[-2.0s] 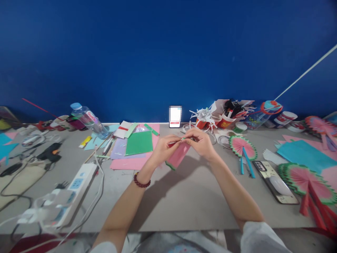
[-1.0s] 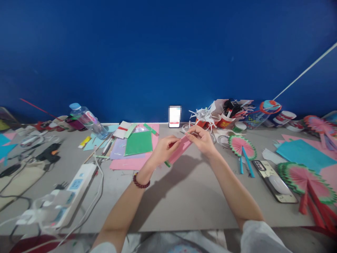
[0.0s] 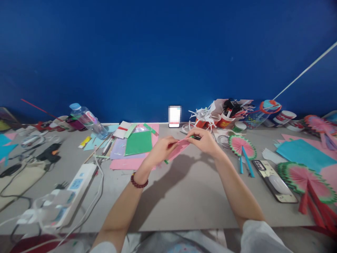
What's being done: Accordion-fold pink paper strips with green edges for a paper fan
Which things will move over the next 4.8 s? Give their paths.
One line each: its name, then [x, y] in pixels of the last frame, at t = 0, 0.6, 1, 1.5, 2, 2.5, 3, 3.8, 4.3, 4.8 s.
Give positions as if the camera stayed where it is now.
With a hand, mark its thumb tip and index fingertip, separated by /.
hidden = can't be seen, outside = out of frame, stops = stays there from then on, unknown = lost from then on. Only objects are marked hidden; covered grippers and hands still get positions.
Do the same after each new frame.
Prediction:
pleated pink paper with green edges: [178, 148] [180, 146] [181, 144] [181, 145] [179, 145] [179, 146] [177, 144] [177, 143] [176, 143] [176, 140]
left hand: [180, 143]/[183, 144] [180, 143]/[182, 146] [176, 142]/[180, 143] [178, 143]/[178, 146] [176, 142]/[178, 145] [175, 143]/[176, 146] [172, 139]/[171, 142] [176, 137]/[177, 137] stops

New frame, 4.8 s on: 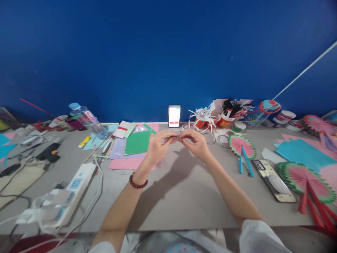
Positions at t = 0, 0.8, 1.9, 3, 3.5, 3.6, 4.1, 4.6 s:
left hand: [174, 136]/[178, 136] [177, 139]/[180, 138] [177, 141]/[179, 140] [181, 145]/[182, 140] [179, 143]/[181, 142] [179, 143]/[181, 143] [172, 141]/[170, 139] [168, 139]/[166, 139]
right hand: [180, 140]/[180, 138] [181, 142]/[181, 138] [178, 145]/[179, 141] [180, 145]/[181, 144] [178, 145]/[178, 140] [179, 144]/[178, 140] [186, 130]/[184, 128] [190, 129]/[189, 131]

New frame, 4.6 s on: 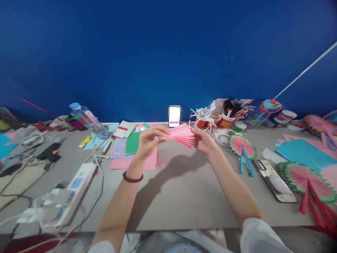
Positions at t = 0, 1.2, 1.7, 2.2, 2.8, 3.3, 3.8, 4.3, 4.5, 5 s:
left hand: [169, 139]/[166, 139] [177, 140]/[180, 139] [181, 145]/[184, 143] [182, 144]/[185, 143] [177, 142]/[180, 143] [174, 138]/[175, 138] [173, 138]/[173, 139] [171, 136]/[172, 139] [169, 135]/[170, 138] [173, 137]/[173, 137]
right hand: [190, 129]/[189, 131] [181, 138]/[180, 139] [182, 138]/[179, 139] [181, 140]/[179, 141] [181, 138]/[178, 139] [183, 137]/[180, 136] [186, 136]/[182, 138] [184, 138]/[179, 136] [185, 136]/[181, 134] [187, 136]/[181, 136]

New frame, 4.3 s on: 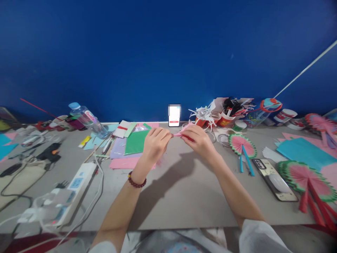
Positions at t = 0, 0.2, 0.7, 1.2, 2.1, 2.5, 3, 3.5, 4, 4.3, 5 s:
left hand: [171, 136]/[172, 138] [169, 134]/[169, 137] [173, 136]/[173, 136] [171, 135]/[170, 138] [172, 135]/[172, 137] [173, 136]/[174, 136] [173, 133]/[174, 134] [175, 137]/[178, 134] [177, 139]/[181, 134] stops

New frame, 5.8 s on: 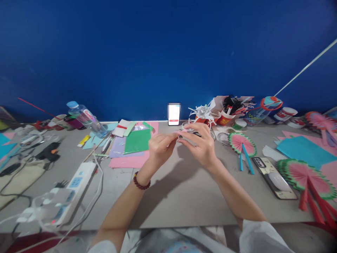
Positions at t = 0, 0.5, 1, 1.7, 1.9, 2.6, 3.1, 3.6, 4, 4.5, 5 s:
left hand: [175, 137]/[179, 136] [178, 137]/[180, 135] [177, 139]/[180, 139] [178, 138]/[179, 135] [176, 137]/[177, 137] [172, 137]/[174, 137] [170, 136]/[171, 136] [174, 136]/[173, 136] [170, 134]/[171, 134] [178, 137]/[178, 136] [177, 137]/[179, 134]
right hand: [181, 139]/[177, 134] [185, 134]/[184, 136] [182, 139]/[181, 138] [186, 134]/[185, 134] [184, 136]/[182, 136] [181, 135]/[179, 136] [183, 132]/[184, 135] [182, 133]/[180, 137] [180, 135]/[177, 134] [180, 136]/[177, 138] [180, 137]/[177, 137]

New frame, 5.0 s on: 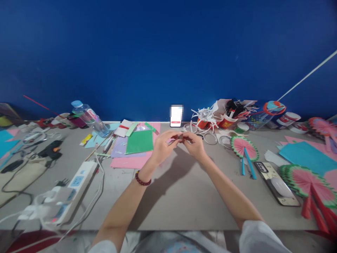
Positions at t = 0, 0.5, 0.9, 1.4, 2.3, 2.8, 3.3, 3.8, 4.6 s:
pleated pink paper with green edges: [179, 138] [177, 138] [174, 141] [176, 136] [181, 133] [186, 125] [182, 125] [175, 126] [175, 126]
left hand: [180, 139]/[182, 136] [180, 139]/[179, 136] [175, 134]/[172, 133] [175, 137]/[178, 129] [183, 142]/[177, 128] [180, 140]/[166, 120] [171, 131]/[163, 121] [164, 128]/[159, 130] [165, 130]/[161, 122]
right hand: [182, 139]/[179, 139] [182, 139]/[181, 136] [180, 140]/[182, 137] [180, 139]/[181, 135] [192, 131]/[193, 129] [203, 124]/[204, 124] [199, 126]/[200, 126] [189, 131]/[188, 129] [190, 130]/[192, 122]

